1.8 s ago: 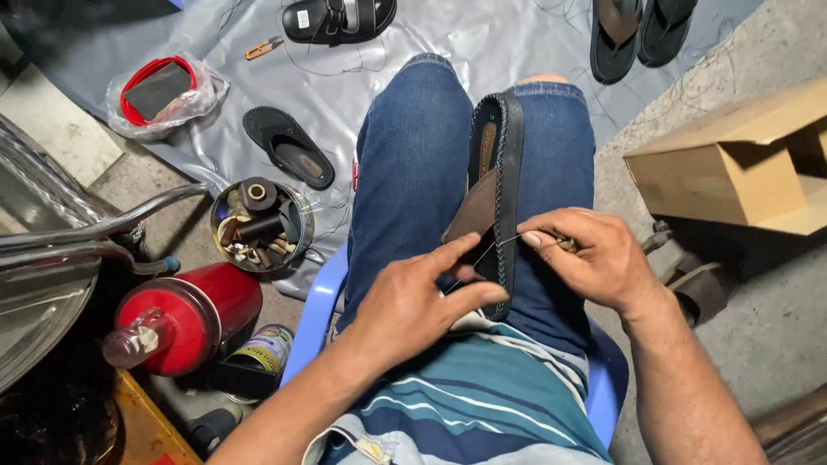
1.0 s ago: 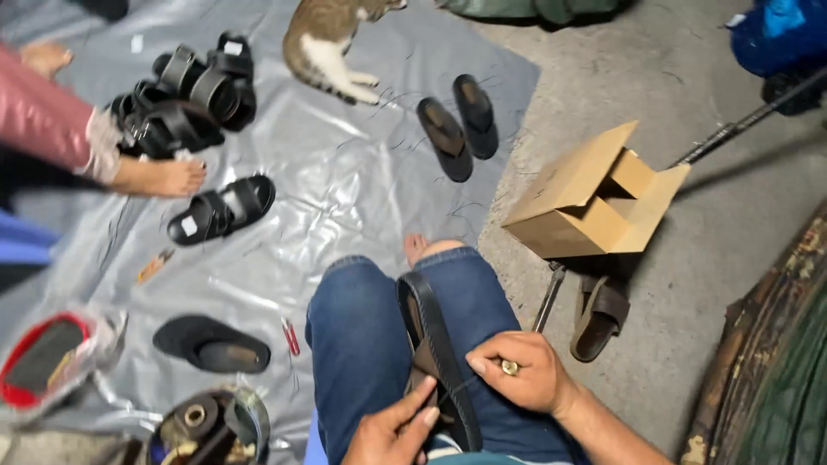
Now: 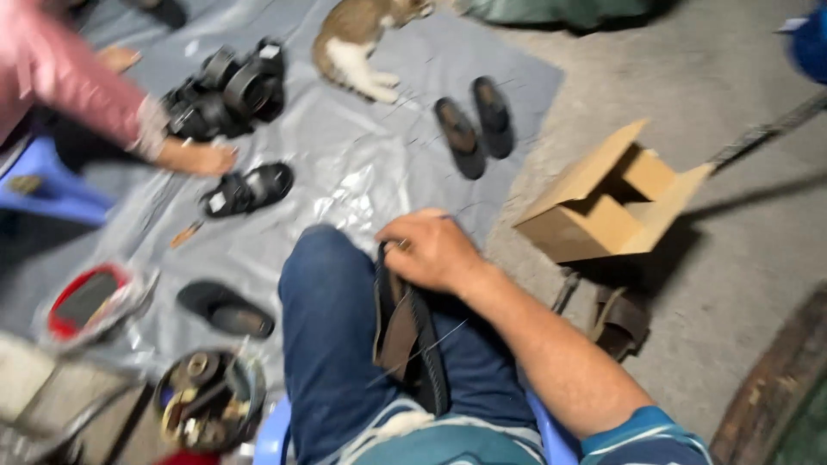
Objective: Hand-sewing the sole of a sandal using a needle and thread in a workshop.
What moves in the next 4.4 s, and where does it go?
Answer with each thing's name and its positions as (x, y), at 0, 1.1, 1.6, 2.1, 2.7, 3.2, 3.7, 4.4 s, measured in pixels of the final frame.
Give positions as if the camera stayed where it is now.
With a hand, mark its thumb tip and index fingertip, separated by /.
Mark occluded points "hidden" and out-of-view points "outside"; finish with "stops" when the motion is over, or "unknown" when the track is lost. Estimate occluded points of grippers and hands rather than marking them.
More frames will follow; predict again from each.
black flip-flop with brown strap: (408, 329) (408, 311) (417, 307) (398, 336) (385, 311) (389, 321) (387, 315) (387, 307)
wooden-handled sewing awl: (401, 243) (406, 226) (435, 220) (374, 237) (438, 374) (437, 334) hidden hidden
thin sewing thread: (442, 338) (442, 338) (442, 338) (442, 338) (391, 358) (351, 374) (302, 388) (307, 389)
right hand: (387, 248)/(378, 237) (400, 235)/(391, 227) (423, 233)/(411, 223) (360, 248)/(364, 241) (417, 389)/(427, 387) (454, 347)/(420, 329) (438, 347)/(405, 338) (430, 353)/(410, 334)

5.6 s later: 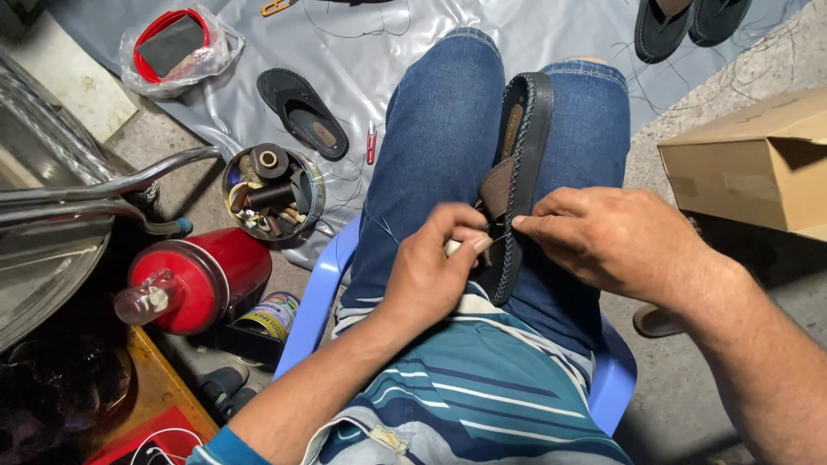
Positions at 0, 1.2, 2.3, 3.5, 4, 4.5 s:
wooden-handled sewing awl: hidden (563, 255) (572, 238) (548, 234) hidden hidden
thin sewing thread: (491, 240) (487, 243) (588, 190) (434, 227) (388, 231) (391, 232)
left hand: (482, 240)/(482, 226) (468, 279)/(479, 236) (472, 273)/(491, 272) (194, 209)/(202, 172) (508, 246)/(507, 232) (511, 244)/(511, 233)
right hand: (540, 243)/(516, 223) (522, 253)/(518, 255) (549, 234)/(551, 221) (572, 253)/(530, 226) (555, 246)/(525, 221) (550, 243)/(526, 221)

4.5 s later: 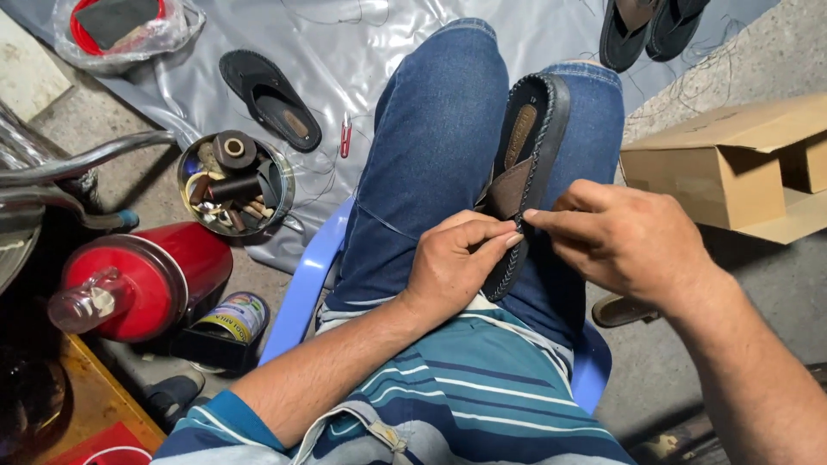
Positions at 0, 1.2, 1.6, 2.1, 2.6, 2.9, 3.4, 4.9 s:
black flip-flop with brown strap: (527, 178) (524, 181) (516, 175) (517, 170) (515, 185) (516, 181) (510, 206) (513, 179)
left hand: (515, 236)/(516, 226) (501, 235)/(511, 225) (495, 237)/(481, 225) (499, 236)/(481, 222) (491, 241)/(477, 233) (503, 245)/(481, 231) (499, 245)/(482, 227) (496, 232)/(474, 233)
right hand: (553, 235)/(529, 213) (548, 225)/(549, 232) (548, 217)/(549, 225) (518, 195)/(523, 196) (522, 221)/(543, 219) (531, 220)/(528, 218) (503, 202)/(536, 201) (537, 219)/(540, 208)

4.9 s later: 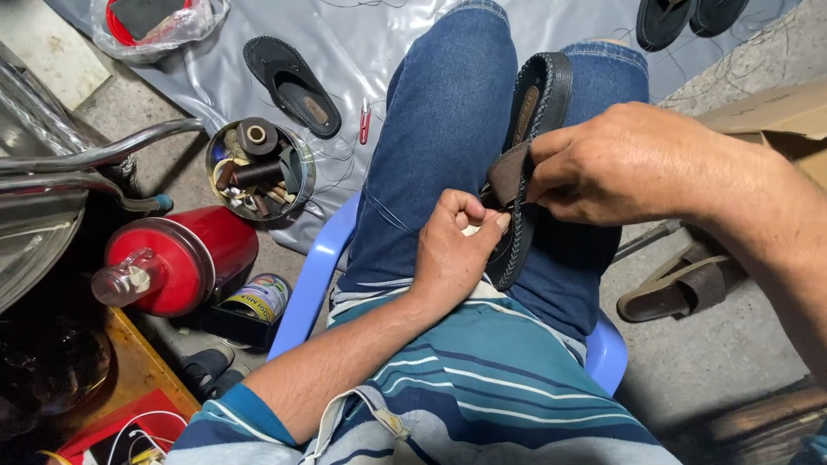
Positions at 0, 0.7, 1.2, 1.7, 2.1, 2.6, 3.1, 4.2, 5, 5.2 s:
black flip-flop with brown strap: (523, 165) (524, 171) (529, 171) (531, 172) (538, 163) (531, 173) (546, 168) (547, 179) (533, 177) (533, 177)
wooden-handled sewing awl: hidden hidden hidden (619, 203) (607, 202) (593, 211) (622, 162) (616, 216) (665, 236) (672, 238)
thin sewing thread: (388, 214) (389, 218) (550, 196) (536, 206) (550, 204) (502, 216) (509, 201) (538, 204) (490, 203) (505, 201)
left hand: (503, 220)/(481, 220) (499, 230)/(480, 230) (500, 200)/(484, 200) (516, 235)/(488, 205) (538, 195)/(492, 186) (496, 259)/(493, 224) (494, 209)/(498, 201) (526, 238)/(506, 217) (344, 177)/(340, 195) (416, 188)/(423, 152)
right hand: (544, 206)/(549, 195) (537, 215)/(556, 213) (642, 214)/(598, 181) (571, 204)/(575, 208) (570, 195)/(573, 202) (548, 218)/(544, 226) (595, 169)/(594, 160) (583, 208)/(580, 201) (630, 235)/(629, 242) (644, 234)/(642, 232)

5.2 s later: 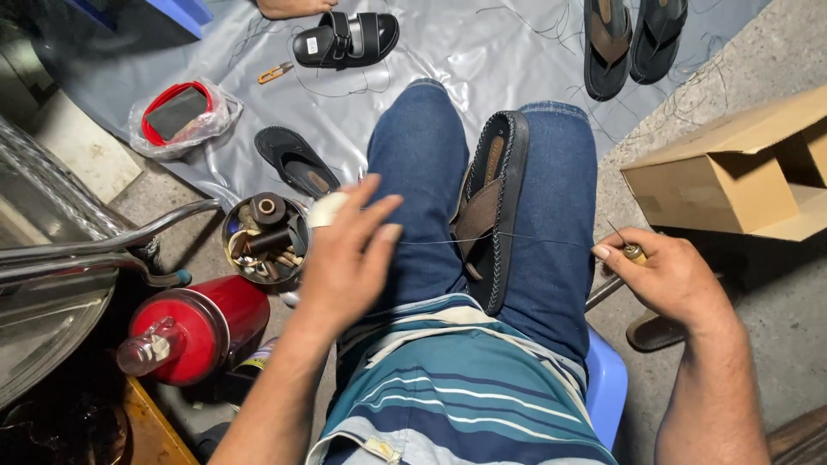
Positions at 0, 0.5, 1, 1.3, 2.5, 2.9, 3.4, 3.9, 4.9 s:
black flip-flop with brown strap: (492, 211) (492, 211) (494, 207) (497, 206) (505, 199) (503, 197) (502, 194) (496, 205) (497, 209)
wooden-handled sewing awl: (632, 252) (562, 240) (529, 225) (532, 228) hidden (527, 220) (515, 218) (562, 220) (532, 225)
thin sewing thread: (485, 238) (486, 239) (397, 248) (397, 248) (397, 248) (397, 248) (397, 248) (485, 245) (482, 242)
left hand: (392, 228)/(396, 199) (474, 280)/(475, 248) (493, 251)/(492, 228) (498, 249)/(480, 216) (510, 248)/(492, 204) (505, 244)/(488, 207) (506, 240)/(485, 199) (466, 273)/(461, 241) (461, 263)/(466, 253)
right hand: (601, 249)/(601, 249) (556, 254)/(544, 219) (541, 240)/(513, 220) (547, 239)/(515, 219) (534, 235)/(514, 215) (530, 220)/(514, 212) (517, 220)/(508, 211) (657, 205)/(639, 182) (526, 243)/(522, 225)

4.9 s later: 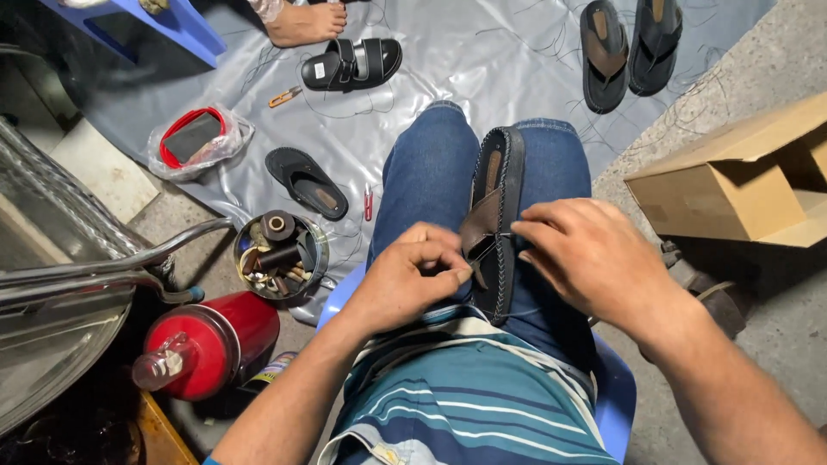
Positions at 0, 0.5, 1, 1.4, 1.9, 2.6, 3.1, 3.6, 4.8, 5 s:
wooden-handled sewing awl: (527, 238) (518, 234) (518, 240) hidden hidden (592, 268) (573, 238) (558, 241) (548, 227) (569, 233)
thin sewing thread: (483, 254) (488, 288) (494, 241) (499, 254) (499, 254) (528, 244) (520, 247) (481, 257) (489, 259) (509, 232)
left hand: (461, 276)/(466, 266) (479, 243)/(483, 227) (489, 250)/(478, 240) (488, 247)/(473, 239) (491, 255)/(480, 243) (475, 234)/(474, 230) (479, 248)/(462, 240) (466, 295)/(458, 271) (480, 289)/(483, 292) (445, 293)/(459, 307)
right hand: (523, 255)/(518, 238) (525, 248)/(514, 237) (521, 249)/(511, 238) (540, 269)/(510, 234) (547, 268)/(508, 236) (555, 291)/(547, 217) (543, 233)/(544, 240) (520, 248)/(518, 260) (520, 218)/(518, 216) (533, 228)/(533, 223)

